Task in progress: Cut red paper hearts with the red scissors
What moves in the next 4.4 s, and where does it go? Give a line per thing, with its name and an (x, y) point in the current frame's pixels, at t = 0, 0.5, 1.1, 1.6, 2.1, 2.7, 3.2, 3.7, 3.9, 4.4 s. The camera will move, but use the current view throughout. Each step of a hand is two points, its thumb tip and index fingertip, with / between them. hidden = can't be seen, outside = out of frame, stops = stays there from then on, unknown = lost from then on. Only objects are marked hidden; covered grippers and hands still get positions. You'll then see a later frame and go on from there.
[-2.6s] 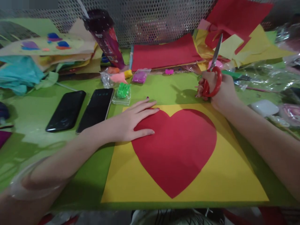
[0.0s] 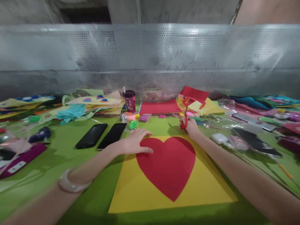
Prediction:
red paper heart: (168, 165) (164, 157) (123, 155) (158, 168) (140, 153) (131, 150) (132, 149) stops
red-handled scissors: (186, 118) (186, 117) (184, 116) (184, 117) (178, 121) (168, 132) stops
left hand: (153, 152)/(151, 136) (152, 145)/(149, 135) (129, 122)/(142, 117) (175, 140)/(167, 143) (150, 128)/(149, 126) (141, 121)/(141, 119) (140, 119)/(140, 118) stops
right hand: (180, 117)/(182, 121) (179, 117)/(182, 120) (179, 117)/(181, 120) (180, 119)/(181, 120) (171, 122)/(176, 125) (164, 135)/(168, 139) stops

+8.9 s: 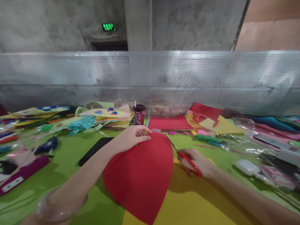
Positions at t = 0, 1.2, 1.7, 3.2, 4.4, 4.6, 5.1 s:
red paper heart: (141, 175) (138, 174) (139, 176) (144, 162) (147, 159) (149, 151) (149, 151)
red-handled scissors: (183, 156) (184, 155) (183, 157) (185, 151) stops
left hand: (152, 137)/(151, 135) (151, 139)/(151, 135) (152, 140)/(153, 138) (150, 132)/(149, 129) (151, 130)/(149, 127) (148, 126)/(146, 125) (147, 124)/(145, 125)
right hand: (177, 160)/(184, 165) (179, 158)/(186, 163) (178, 160)/(185, 165) (178, 153)/(186, 157) stops

